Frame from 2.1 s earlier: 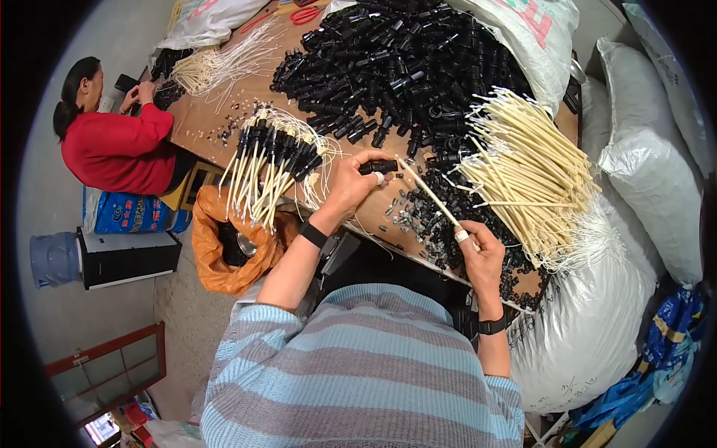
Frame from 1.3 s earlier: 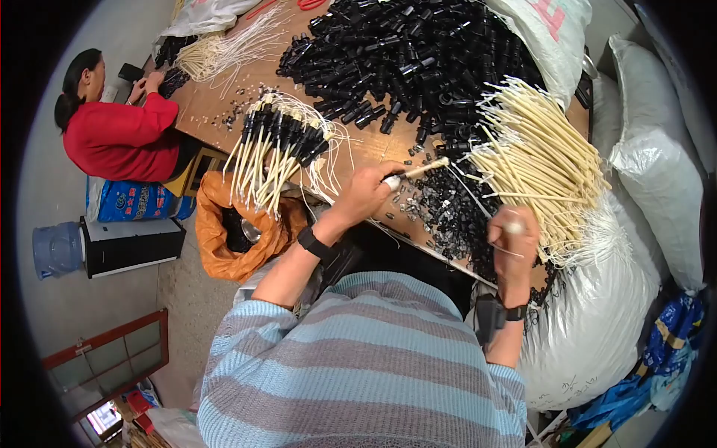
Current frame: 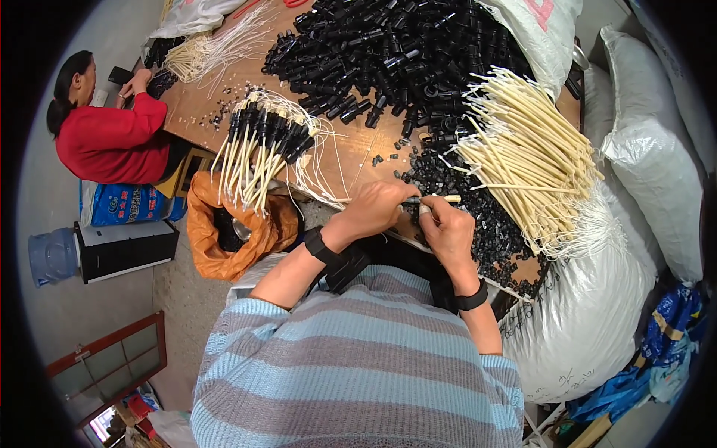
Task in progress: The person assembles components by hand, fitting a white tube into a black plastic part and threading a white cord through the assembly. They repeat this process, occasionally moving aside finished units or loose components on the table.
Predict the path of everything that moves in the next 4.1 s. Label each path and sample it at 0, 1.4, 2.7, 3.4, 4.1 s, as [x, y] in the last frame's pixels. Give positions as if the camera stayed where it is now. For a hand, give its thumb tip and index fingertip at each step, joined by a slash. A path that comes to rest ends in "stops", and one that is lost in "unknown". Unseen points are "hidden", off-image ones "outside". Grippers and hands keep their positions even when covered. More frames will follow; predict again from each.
cream tube with white cord: [437, 199] [402, 216] [437, 207] stops
left hand: [391, 204]/[414, 191] [381, 177]/[387, 164] [417, 213]/[433, 199] [403, 211]/[418, 202] [396, 210]/[411, 202]
right hand: [425, 208]/[425, 200] [426, 212]/[424, 207] [452, 204]/[445, 197] [432, 222]/[421, 201] [426, 220]/[417, 205]

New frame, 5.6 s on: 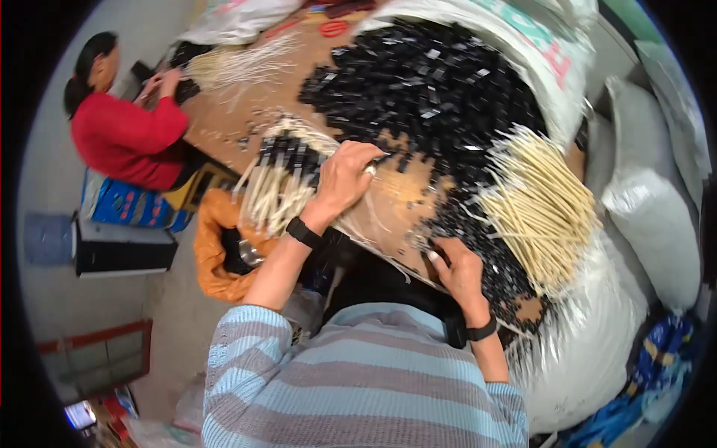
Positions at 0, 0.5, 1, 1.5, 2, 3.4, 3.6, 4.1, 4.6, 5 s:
black plastic part: hidden [394, 185] [405, 201] [409, 217] [416, 241] [426, 243] [429, 250] [428, 262] [436, 260] [439, 255]
cream tube with white cord: hidden hidden [452, 224] [439, 228] [433, 252] [447, 241] [376, 237] [391, 248] [406, 258] [385, 242]
left hand: [359, 168]/[372, 146] [392, 191]/[396, 174] [402, 210]/[416, 190] [416, 224]/[418, 213] [419, 241]/[420, 236] [409, 245]/[430, 234] [411, 252]/[432, 244] [423, 254]/[431, 251] [397, 201]/[399, 195] [446, 257]/[456, 253]
right hand: [432, 255]/[435, 243] [539, 245]/[539, 234] [470, 250]/[470, 238] [455, 259]/[452, 248] [444, 268]/[443, 251] [443, 252]/[443, 245] [439, 256]/[437, 248] [435, 260]/[431, 252] [449, 256]/[448, 253] [446, 248]/[441, 244]

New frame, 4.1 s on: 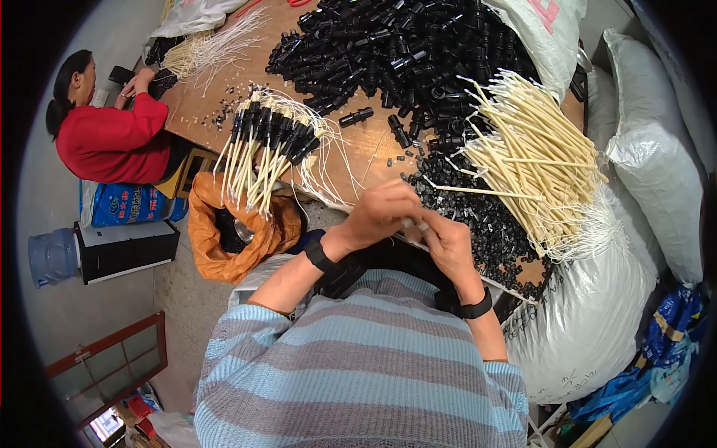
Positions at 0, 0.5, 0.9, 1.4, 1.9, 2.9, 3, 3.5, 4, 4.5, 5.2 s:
black plastic part: [414, 223] [426, 220] [428, 214] [432, 206] [434, 213] [298, 132] hidden hidden hidden hidden hidden
cream tube with white cord: [376, 209] [393, 220] [368, 203] [372, 182] [368, 196] [273, 167] hidden hidden hidden hidden hidden
black plastic part: [400, 131] [400, 131] [400, 131] [400, 131] [400, 131] [400, 131] [400, 131] [397, 150] [397, 189] [404, 186] [412, 183]
cream tube with white cord: hidden hidden hidden hidden hidden hidden hidden [446, 176] [430, 209] [443, 209] [440, 162]
left hand: [408, 214]/[416, 210] [382, 159]/[383, 153] [435, 216]/[445, 212] [426, 202]/[434, 193] [423, 219]/[443, 200] [305, 138]/[301, 121] [330, 141]/[333, 117] [392, 155]/[403, 141] [389, 188]/[408, 182] [414, 214]/[433, 195] [415, 192]/[421, 187]
right hand: [422, 220]/[418, 212] [440, 215]/[439, 213] [437, 207]/[431, 203] [440, 207]/[442, 200] [457, 215]/[452, 203] [419, 217]/[423, 201] [426, 220]/[430, 205] [481, 206]/[482, 196] [447, 222]/[457, 193] [443, 201]/[447, 185] [420, 223]/[428, 205]

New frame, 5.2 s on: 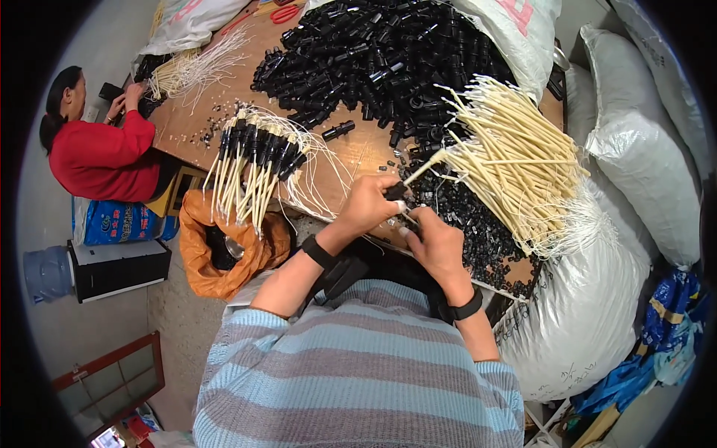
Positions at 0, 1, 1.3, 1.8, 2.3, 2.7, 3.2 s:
black plastic part: [395, 192] [393, 212] [406, 224] [421, 227] [422, 220] [402, 208] [411, 216]
cream tube with white cord: [422, 170] [386, 211] [333, 213] [380, 228] [355, 204] [343, 211] [336, 216]
left hand: [399, 201]/[405, 196] [392, 214]/[406, 199] [397, 219]/[405, 215] [392, 188]/[406, 175] [413, 217]/[425, 204] [408, 210]/[417, 198] [403, 222]/[413, 205]
right hand: [406, 230]/[412, 213] [415, 222]/[417, 216] [412, 227]/[407, 213] [432, 219]/[430, 216] [431, 216]/[431, 211] [431, 224]/[431, 216] [438, 236]/[428, 213]

